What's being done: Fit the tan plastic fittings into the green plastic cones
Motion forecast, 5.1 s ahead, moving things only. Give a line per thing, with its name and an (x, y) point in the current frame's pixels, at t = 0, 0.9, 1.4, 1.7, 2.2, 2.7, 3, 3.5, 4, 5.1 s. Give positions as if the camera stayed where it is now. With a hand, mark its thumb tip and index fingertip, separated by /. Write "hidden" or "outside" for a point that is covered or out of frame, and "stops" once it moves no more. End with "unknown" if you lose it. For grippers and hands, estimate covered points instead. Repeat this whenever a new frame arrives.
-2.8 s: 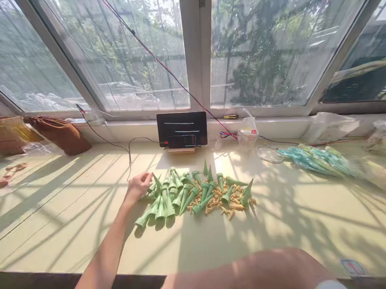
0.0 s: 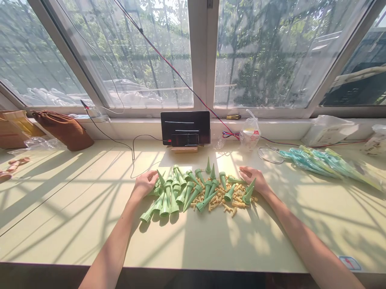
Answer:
left hand: (158, 176)/(160, 176) (159, 176)/(159, 178) (158, 176)/(160, 178) (158, 176)/(160, 177) (158, 176)/(160, 177) (157, 171)/(158, 176) (148, 165)/(152, 166) (139, 163)/(143, 163) (227, 206)/(220, 201) (170, 217)/(163, 197)
right hand: (239, 173)/(238, 169) (240, 173)/(238, 169) (239, 173)/(238, 169) (239, 172)/(238, 169) (240, 173)/(238, 169) (243, 168)/(242, 166) (242, 172)/(241, 172) (238, 177)/(239, 178) (238, 177)/(238, 179) (227, 224)/(215, 221)

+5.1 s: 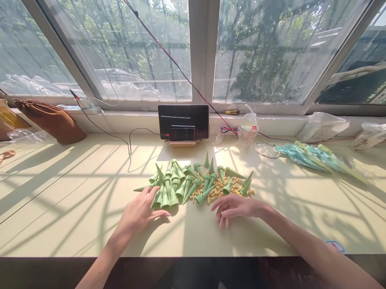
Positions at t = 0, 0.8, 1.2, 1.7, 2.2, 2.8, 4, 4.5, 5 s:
green plastic cone: hidden hidden hidden hidden hidden hidden hidden (202, 165) (210, 172)
pile of green plastic cones: (176, 185) (183, 175) (181, 176) (180, 175) (176, 175) stops
pile of tan plastic fittings: (227, 189) (222, 175) stops
left hand: (168, 210)/(161, 191) (176, 190)/(167, 177) (199, 207)/(192, 206) (203, 193)/(199, 194) (209, 177)/(210, 181) (206, 173)/(206, 180) (207, 175)/(207, 172) (203, 173)/(204, 167) (210, 173)/(213, 170)
right hand: (225, 215)/(213, 213) (221, 186)/(213, 184) (222, 205)/(211, 204) (215, 195)/(211, 192) (228, 175)/(226, 176) (224, 173)/(220, 171) (213, 184)/(209, 181) (214, 180)/(215, 181) (222, 175)/(222, 176)

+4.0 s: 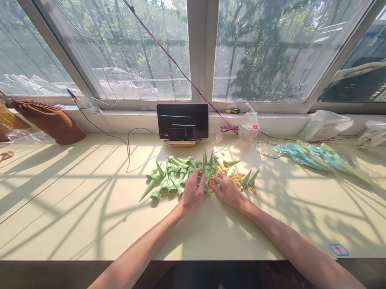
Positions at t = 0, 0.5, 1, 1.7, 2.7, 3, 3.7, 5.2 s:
green plastic cone: hidden (201, 165) (209, 172) (213, 174) (213, 173) (213, 173) (213, 174) (210, 170)
left hand: (207, 176)/(207, 172) (203, 174)/(204, 168) (209, 174)/(213, 170) (210, 175)/(214, 173) (212, 177)/(214, 172) (211, 176)/(214, 172) (213, 177)/(213, 173) (208, 175)/(209, 170)
right hand: (213, 184)/(209, 181) (214, 181)/(215, 182) (221, 176)/(222, 176) (218, 178)/(217, 179) (222, 177)/(220, 176) (221, 178)/(219, 177) (219, 179)/(218, 179) (216, 179)/(217, 176)

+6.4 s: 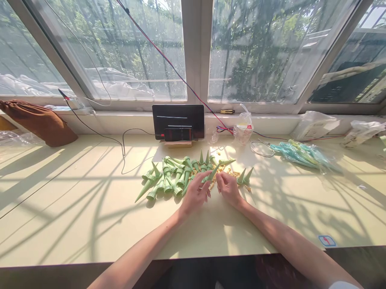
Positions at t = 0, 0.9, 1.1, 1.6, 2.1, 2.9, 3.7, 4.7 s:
left hand: (211, 182)/(213, 173) (210, 181)/(209, 172) (211, 181)/(209, 174) (209, 180)/(208, 178) (210, 182)/(208, 171) (208, 180)/(207, 170) (208, 179)/(206, 181) (208, 180)/(207, 175)
right hand: (217, 174)/(221, 186) (215, 176)/(216, 185) (214, 177)/(216, 185) (212, 181)/(213, 185) (212, 179)/(212, 183) (213, 175)/(214, 181) (210, 181)/(213, 185) (213, 178)/(215, 187)

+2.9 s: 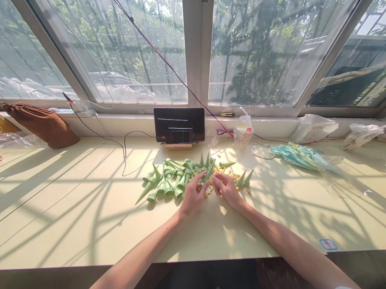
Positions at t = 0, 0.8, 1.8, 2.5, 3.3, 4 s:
left hand: (209, 182)/(208, 172) (209, 182)/(207, 184) (209, 182)/(208, 177) (210, 184)/(212, 174) (209, 185)/(208, 180) (209, 183)/(207, 174)

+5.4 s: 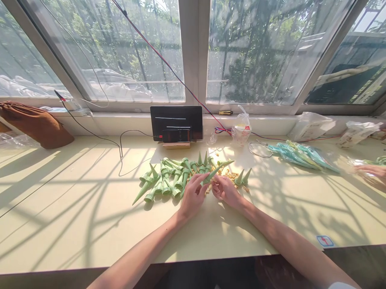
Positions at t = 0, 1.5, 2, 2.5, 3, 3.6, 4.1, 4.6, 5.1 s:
left hand: (208, 184)/(211, 174) (208, 183)/(207, 182) (207, 182)/(206, 178) (208, 185)/(207, 178) (209, 186)/(211, 175) (209, 187)/(212, 176) (209, 186)/(210, 175) (209, 182)/(207, 174) (208, 181)/(207, 173)

